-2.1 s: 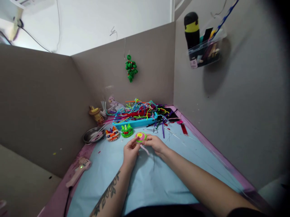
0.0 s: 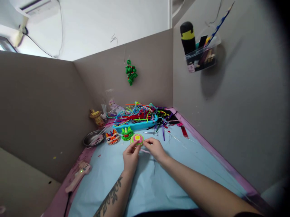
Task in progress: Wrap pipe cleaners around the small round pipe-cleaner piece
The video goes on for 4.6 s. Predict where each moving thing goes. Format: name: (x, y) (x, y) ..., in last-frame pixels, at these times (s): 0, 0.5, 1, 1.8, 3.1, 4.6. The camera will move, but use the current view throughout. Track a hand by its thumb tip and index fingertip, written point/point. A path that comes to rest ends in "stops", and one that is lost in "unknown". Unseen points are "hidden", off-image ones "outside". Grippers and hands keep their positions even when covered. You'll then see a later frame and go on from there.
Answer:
left hand: (140, 146)/(138, 141) (141, 145)/(139, 140) (136, 143)/(134, 139) (135, 143)/(133, 138) (138, 144)/(136, 141) (142, 146)/(139, 140)
right hand: (143, 142)/(143, 144) (142, 142)/(145, 146) (137, 150)/(140, 152) (141, 147)/(141, 143) unknown

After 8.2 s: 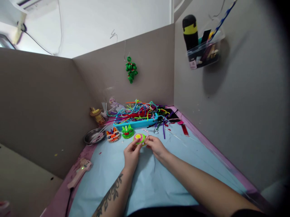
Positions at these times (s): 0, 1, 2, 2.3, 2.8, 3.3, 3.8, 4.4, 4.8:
right hand: (144, 139)/(146, 142) (143, 139)/(143, 144) (146, 137)/(145, 138) (143, 142)/(145, 144) (138, 151)/(140, 146) (139, 150)/(139, 153) (143, 142)/(142, 143) (145, 139)/(144, 141) (143, 139)/(143, 142)

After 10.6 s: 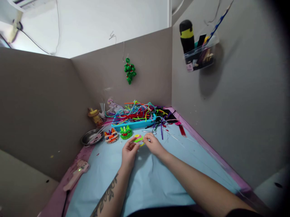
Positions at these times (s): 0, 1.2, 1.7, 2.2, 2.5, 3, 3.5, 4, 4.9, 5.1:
left hand: (139, 145)/(136, 138) (137, 143)/(135, 137) (138, 142)/(132, 136) (139, 143)/(132, 136) (135, 142)/(128, 135) (137, 144)/(135, 138) stops

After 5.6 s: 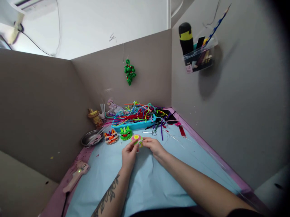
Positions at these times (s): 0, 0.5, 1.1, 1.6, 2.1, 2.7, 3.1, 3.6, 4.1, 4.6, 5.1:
left hand: (139, 145)/(137, 139) (139, 145)/(139, 139) (138, 145)/(138, 139) (140, 146)/(139, 140) (139, 146)/(139, 140) (138, 144)/(136, 139) (139, 146)/(137, 139) (139, 147)/(139, 142) (138, 145)/(135, 137) (138, 144)/(132, 136) (137, 143)/(131, 138)
right hand: (142, 143)/(142, 144) (140, 143)/(139, 141) (144, 140)/(144, 140) (143, 141)/(143, 141) (142, 142)/(144, 146) (143, 142)/(143, 144) (145, 138)/(146, 137) (143, 139)/(145, 144) (143, 138)/(144, 141) (143, 139)/(143, 141) (142, 142)/(143, 143)

